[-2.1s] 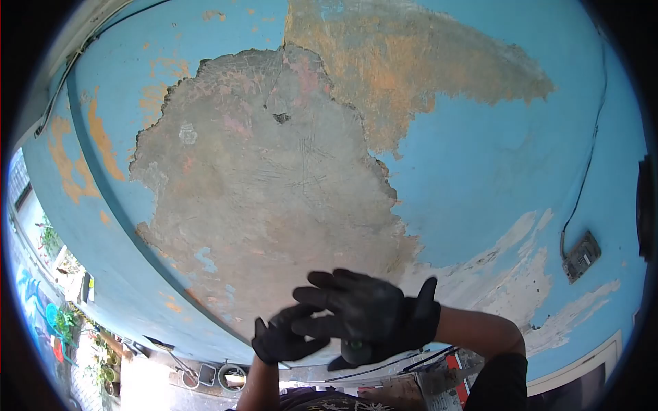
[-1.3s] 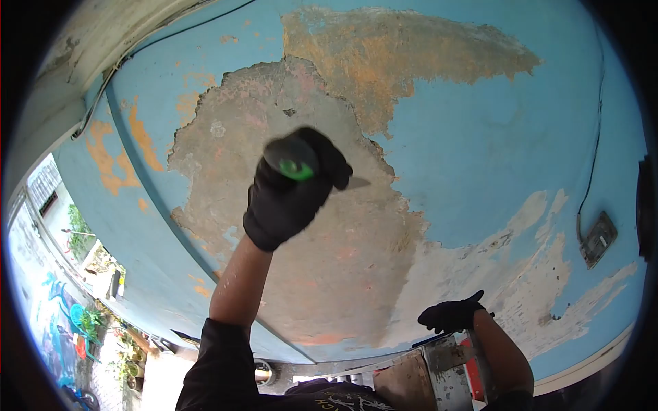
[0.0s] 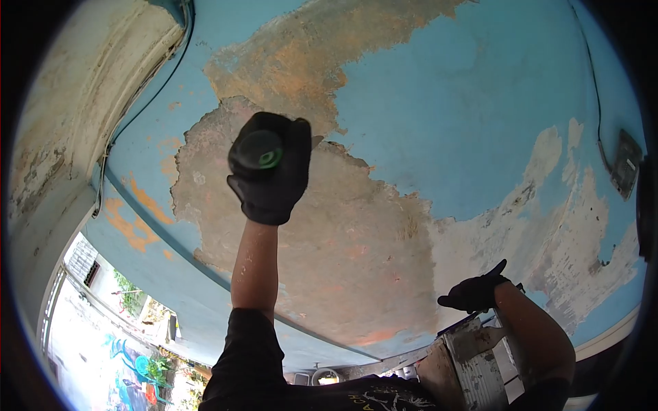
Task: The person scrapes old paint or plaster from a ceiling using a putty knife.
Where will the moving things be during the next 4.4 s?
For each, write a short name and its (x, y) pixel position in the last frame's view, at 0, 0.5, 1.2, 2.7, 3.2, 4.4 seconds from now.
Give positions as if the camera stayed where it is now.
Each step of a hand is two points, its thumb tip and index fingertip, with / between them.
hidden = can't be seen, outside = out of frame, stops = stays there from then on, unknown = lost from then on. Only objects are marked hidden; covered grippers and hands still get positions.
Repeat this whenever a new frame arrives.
putty knife with black and green handle: (273, 151) (265, 162) (272, 153) (279, 158) (281, 155) (283, 154)
left hand: (293, 125)/(289, 127) (284, 131)/(279, 139) (295, 125)/(290, 133) (287, 131)/(281, 136) (287, 132)/(282, 137) (264, 132)/(263, 138)

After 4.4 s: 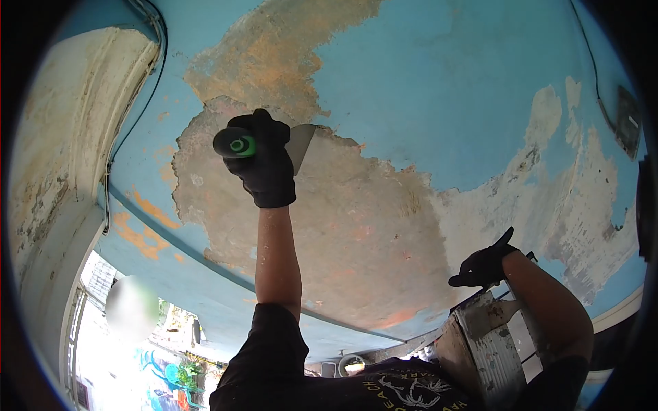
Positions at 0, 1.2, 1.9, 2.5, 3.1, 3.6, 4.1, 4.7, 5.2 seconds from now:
putty knife with black and green handle: (267, 144) (313, 232) (333, 170) (291, 139) (301, 132) (311, 129) (298, 136) (361, 135) (308, 131)
left hand: (246, 126)/(245, 131) (338, 213)/(326, 211) (319, 221)/(321, 228) (312, 216)/(318, 233) (312, 216)/(317, 232) (315, 218)/(317, 233) stops
right hand: (452, 279)/(474, 286) (446, 274)/(451, 253) (335, 153)/(327, 146) (277, 108)/(297, 134) (288, 93)/(306, 125) (317, 93)/(329, 126) (310, 118)/(326, 139) (389, 101)/(385, 129) (322, 103)/(331, 128)

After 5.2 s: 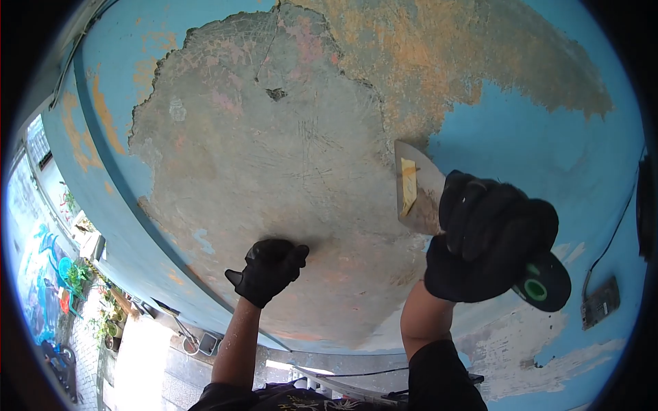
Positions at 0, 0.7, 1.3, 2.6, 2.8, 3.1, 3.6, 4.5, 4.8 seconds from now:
putty knife with black and green handle: (465, 221) (464, 219) (478, 200) (346, 185) (386, 134) (380, 145) (371, 158) (379, 156) (373, 169)
left hand: (303, 250)/(298, 265) (302, 250)/(299, 265) (303, 249)/(297, 265) (373, 129)/(372, 138) (438, 91)/(426, 88) (455, 142)/(434, 135) (431, 144)/(417, 141) (422, 143)/(410, 140) (426, 150)/(416, 148)
right hand: (549, 244)/(499, 251) (558, 262)/(491, 248) (516, 173)/(472, 181) (410, 373)/(414, 365) (412, 373)/(416, 377) (411, 374)/(418, 378) stops

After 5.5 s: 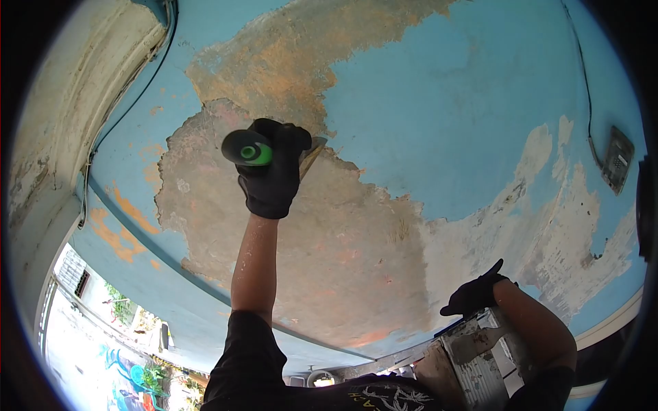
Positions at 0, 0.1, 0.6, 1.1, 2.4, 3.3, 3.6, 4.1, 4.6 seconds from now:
putty knife with black and green handle: (275, 152) (269, 163) (283, 157) (272, 159) (255, 169) (286, 163) (295, 157) (267, 177) (266, 184)
left hand: (284, 135)/(283, 135) (286, 139)/(285, 136) (292, 142)/(293, 140) (285, 138)/(282, 138) (272, 138)/(270, 143) (306, 142)/(305, 144) (310, 136)/(310, 141) (273, 151)/(272, 154) (267, 156)/(267, 158)

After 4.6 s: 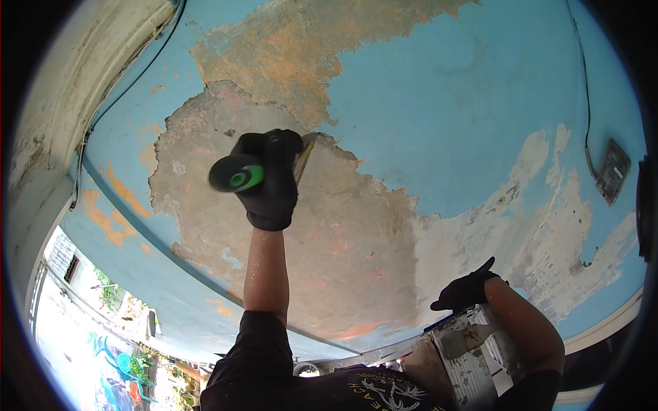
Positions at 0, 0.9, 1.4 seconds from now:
putty knife with black and green handle: (267, 166) (304, 139) (367, 209)
left hand: (270, 138)/(270, 140) (286, 114)/(290, 122) (389, 212)/(387, 203)

